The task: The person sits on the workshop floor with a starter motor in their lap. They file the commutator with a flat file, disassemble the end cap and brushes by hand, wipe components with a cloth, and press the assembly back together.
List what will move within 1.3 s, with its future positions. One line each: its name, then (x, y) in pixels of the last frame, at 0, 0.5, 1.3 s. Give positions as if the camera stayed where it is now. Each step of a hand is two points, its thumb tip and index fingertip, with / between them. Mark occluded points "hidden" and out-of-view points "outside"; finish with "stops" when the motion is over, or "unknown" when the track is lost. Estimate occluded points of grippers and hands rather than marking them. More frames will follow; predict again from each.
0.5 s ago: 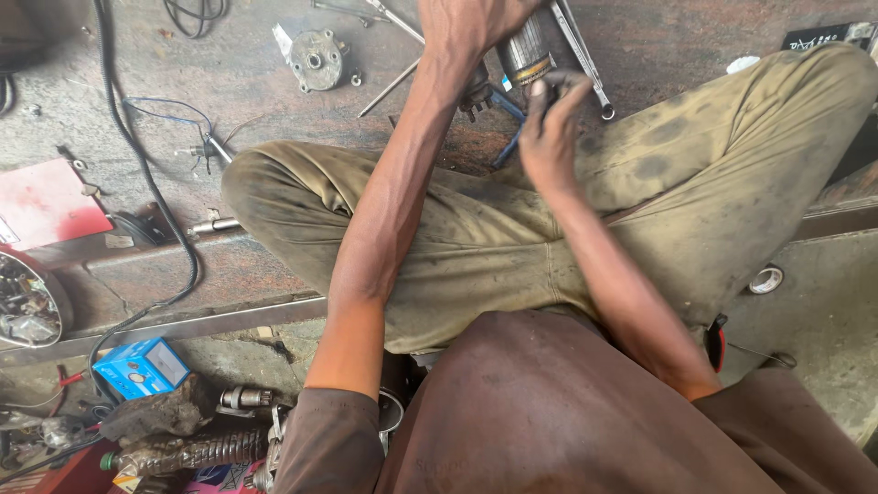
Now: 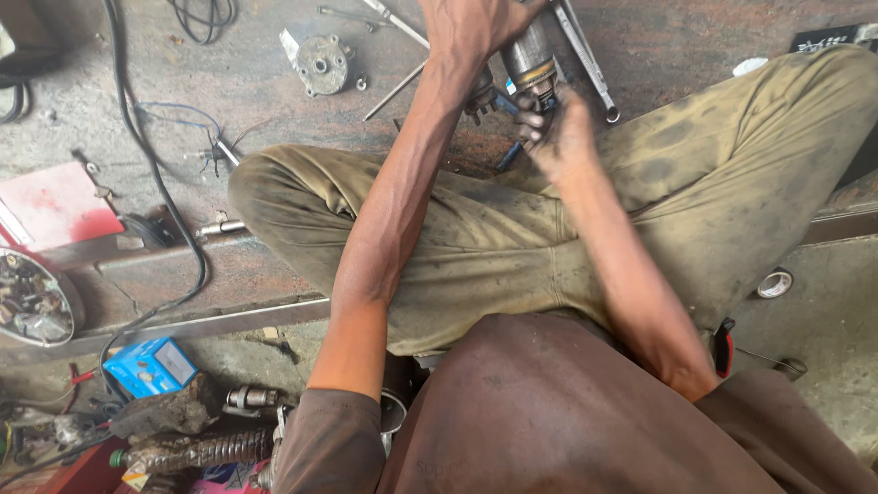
right hand: (557, 76)/(546, 79) (563, 83)/(575, 80) (546, 67)/(552, 68)

